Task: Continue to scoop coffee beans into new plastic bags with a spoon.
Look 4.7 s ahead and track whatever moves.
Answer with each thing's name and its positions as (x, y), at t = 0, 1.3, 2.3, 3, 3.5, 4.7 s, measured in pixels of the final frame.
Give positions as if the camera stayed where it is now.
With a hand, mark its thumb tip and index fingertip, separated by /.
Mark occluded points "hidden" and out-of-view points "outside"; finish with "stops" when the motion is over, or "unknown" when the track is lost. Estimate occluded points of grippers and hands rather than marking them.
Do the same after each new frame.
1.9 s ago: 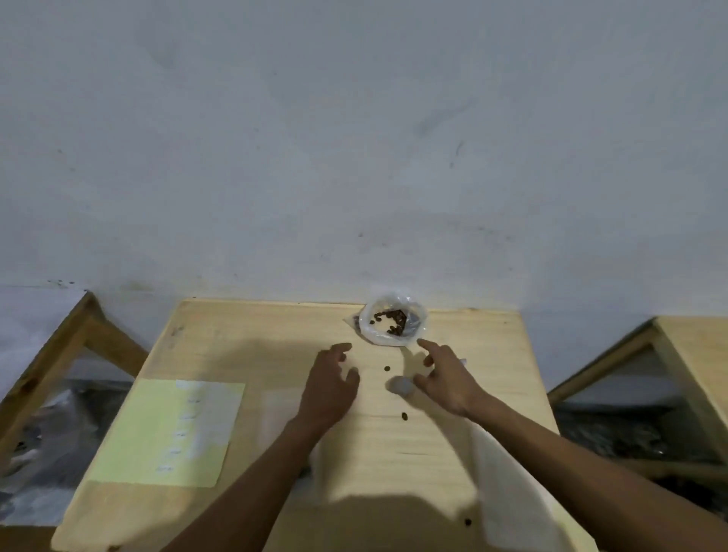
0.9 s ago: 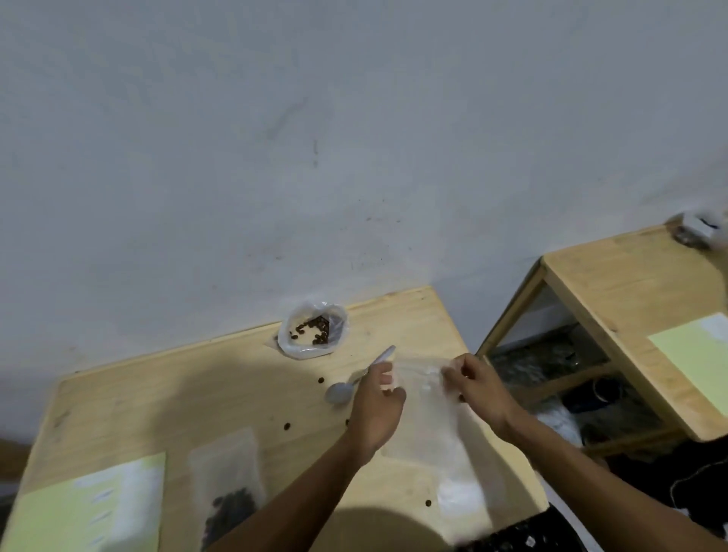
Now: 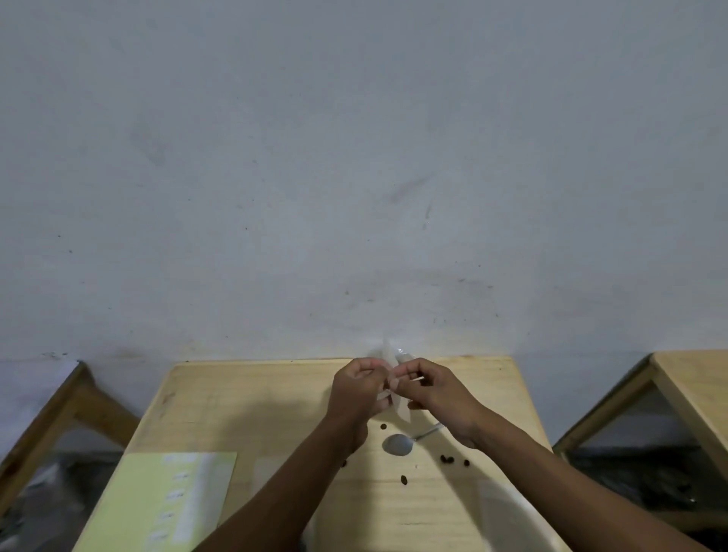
metal spoon: (419, 438) (419, 438) (419, 438) (419, 441) (418, 390) (417, 386)
translucent zip pouch: (394, 385) (398, 401) (397, 389) (343, 421) (335, 430) (398, 421)
left hand: (385, 372)/(389, 369) (388, 408)/(376, 414) (410, 411)/(378, 359) (350, 434)/(324, 402) (340, 441)/(319, 414) (386, 437)/(392, 397)
right hand: (390, 383)/(391, 379) (415, 379)/(417, 393) (416, 358)/(416, 363) (436, 437)/(428, 433) (445, 402)/(433, 395) (436, 384)/(422, 385)

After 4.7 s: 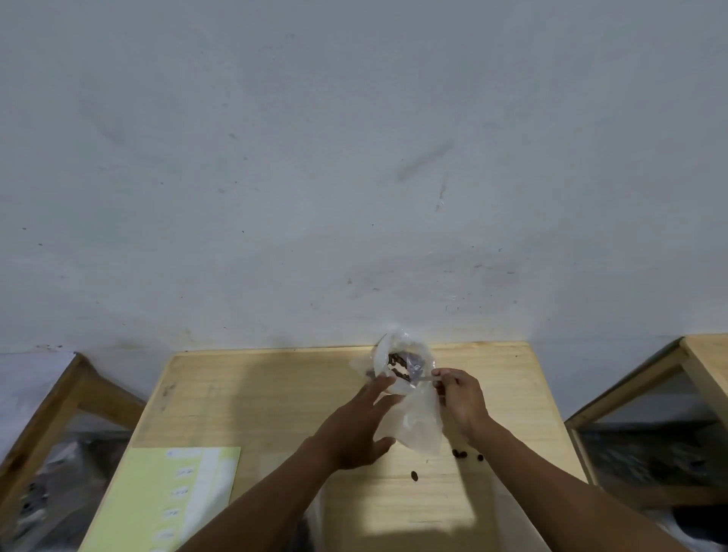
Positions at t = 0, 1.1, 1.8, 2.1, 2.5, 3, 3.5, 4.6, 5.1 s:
metal spoon: (428, 379) (437, 369) (426, 363) (426, 353) (420, 375) (431, 363) (435, 357) (443, 422) (448, 423)
translucent zip pouch: (407, 421) (385, 407) (400, 417) (408, 411) (405, 416) (387, 406) (377, 398) (354, 409) (367, 408)
left hand: (395, 435)/(401, 392) (389, 421)/(369, 378) (394, 440)/(389, 396) (402, 434)/(399, 393) (395, 437)/(395, 396) (381, 425)/(375, 387) (380, 411)/(362, 376) (362, 430)/(335, 398) (376, 430)/(350, 393)
right hand: (448, 376)/(432, 377) (462, 349)/(446, 356) (447, 365)/(434, 356) (444, 363)/(433, 349) (442, 376)/(429, 375) (464, 367)/(448, 363) (467, 341)/(451, 346) (474, 393)/(461, 409) (478, 397)/(487, 398)

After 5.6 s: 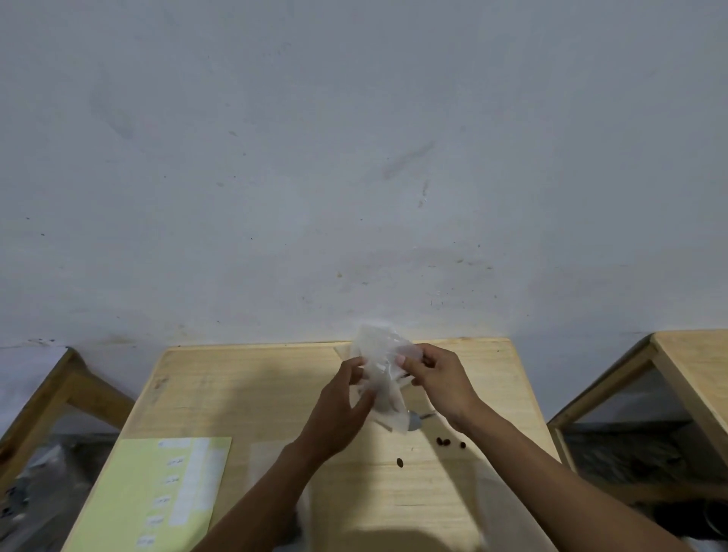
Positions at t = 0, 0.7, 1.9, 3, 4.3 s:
translucent zip pouch: (383, 378) (383, 382) (366, 402) (296, 433) (263, 477)
left hand: (376, 390)/(368, 361) (361, 364)/(355, 349) (355, 359)/(356, 365) (289, 415)/(288, 400) (328, 425)/(326, 398)
right hand: (398, 358)/(399, 365) (403, 352)/(407, 353) (372, 360)/(373, 358) (342, 422)/(339, 406) (396, 437)/(400, 409)

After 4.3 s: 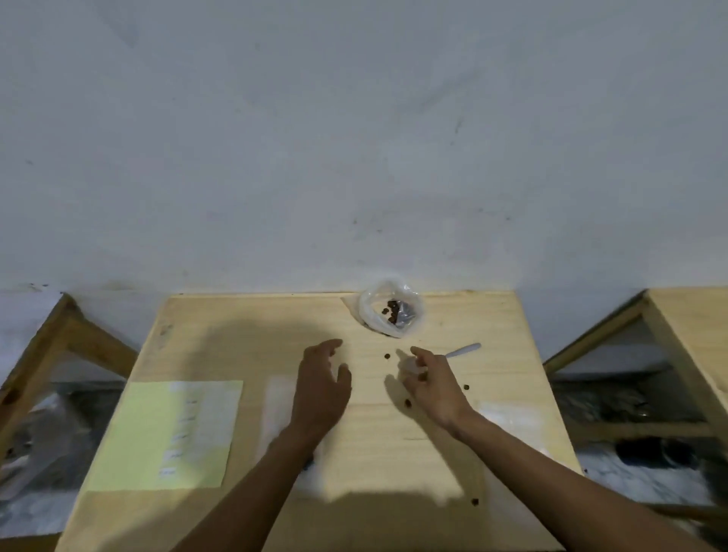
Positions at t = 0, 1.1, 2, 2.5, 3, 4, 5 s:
translucent zip pouch: (518, 467) (518, 379) (434, 302) (431, 302) (431, 309) (421, 313) (376, 330)
left hand: (344, 368)/(340, 344) (469, 345)/(465, 327) (405, 278)/(408, 270) (407, 297)/(413, 281) (410, 323)/(415, 294) (395, 320)/(394, 295) (368, 348)/(351, 317)
right hand: (408, 380)/(411, 355) (519, 347)/(508, 343) (419, 294)/(415, 294) (427, 312)/(425, 317) (430, 323)/(435, 331) (432, 292)/(439, 299) (454, 343)/(441, 343)

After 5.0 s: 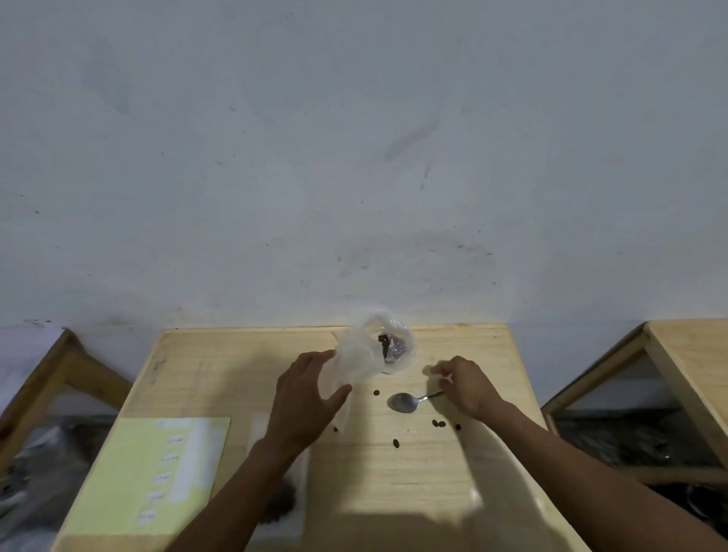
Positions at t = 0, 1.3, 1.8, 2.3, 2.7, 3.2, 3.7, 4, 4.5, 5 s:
metal spoon: (425, 397) (422, 350) (411, 335) (407, 363) (418, 353) (448, 338) (426, 337) (426, 340) (419, 353) (420, 353)
translucent zip pouch: (349, 370) (373, 388) (378, 393) (384, 393) (377, 384) (371, 369) (375, 373) (373, 377) (391, 389) (384, 381)
left hand: (350, 387)/(334, 354) (363, 401)/(367, 369) (365, 407)/(371, 372) (376, 407)/(377, 372) (374, 397)/(371, 361) (372, 385)/(362, 353) (375, 387)/(365, 354) (377, 389)/(369, 358) (382, 401)/(384, 368) (376, 395)/(373, 363)
right hand: (442, 380)/(430, 379) (451, 371)/(433, 359) (437, 349)/(419, 342) (431, 371)/(421, 368) (446, 351)/(430, 356) (491, 332)/(473, 336) (452, 331)/(436, 336) (450, 341)/(436, 336) (445, 361)/(432, 359) (452, 355)/(435, 359)

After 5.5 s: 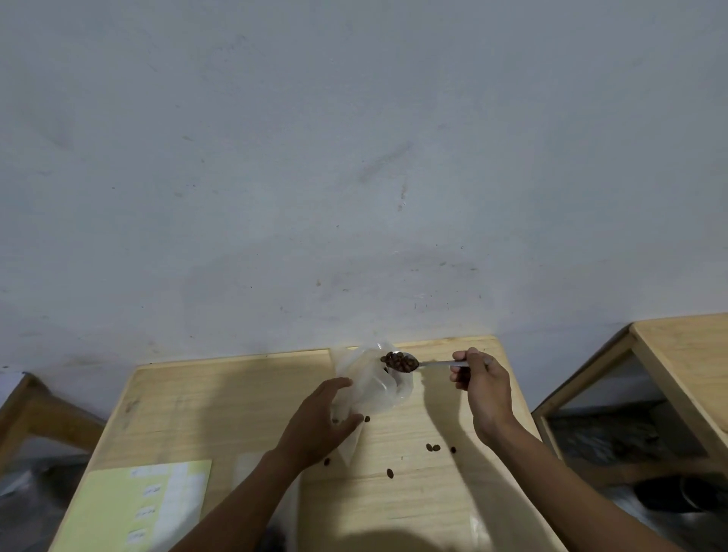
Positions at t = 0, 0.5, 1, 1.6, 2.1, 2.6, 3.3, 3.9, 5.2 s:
metal spoon: (432, 363) (416, 366) (434, 348) (426, 420) (419, 431) stops
translucent zip pouch: (362, 393) (365, 394) (347, 403) (328, 428) (348, 406) (363, 408) (372, 415) (364, 413) (273, 503)
left hand: (362, 416)/(353, 382) (367, 410)/(351, 378) (349, 422)/(330, 393) (335, 442)/(314, 413) (356, 429)/(331, 391) (331, 415)/(336, 414) (348, 385)/(351, 389) (354, 396)/(348, 406) (240, 498)/(238, 475)
right hand: (473, 352)/(455, 359) (443, 347)/(428, 358) (473, 332)/(462, 342) (456, 397)/(450, 412) (409, 395)/(408, 394) (396, 380)/(397, 392) (374, 398)/(375, 381) (366, 395)/(371, 398) (303, 476)/(307, 471)

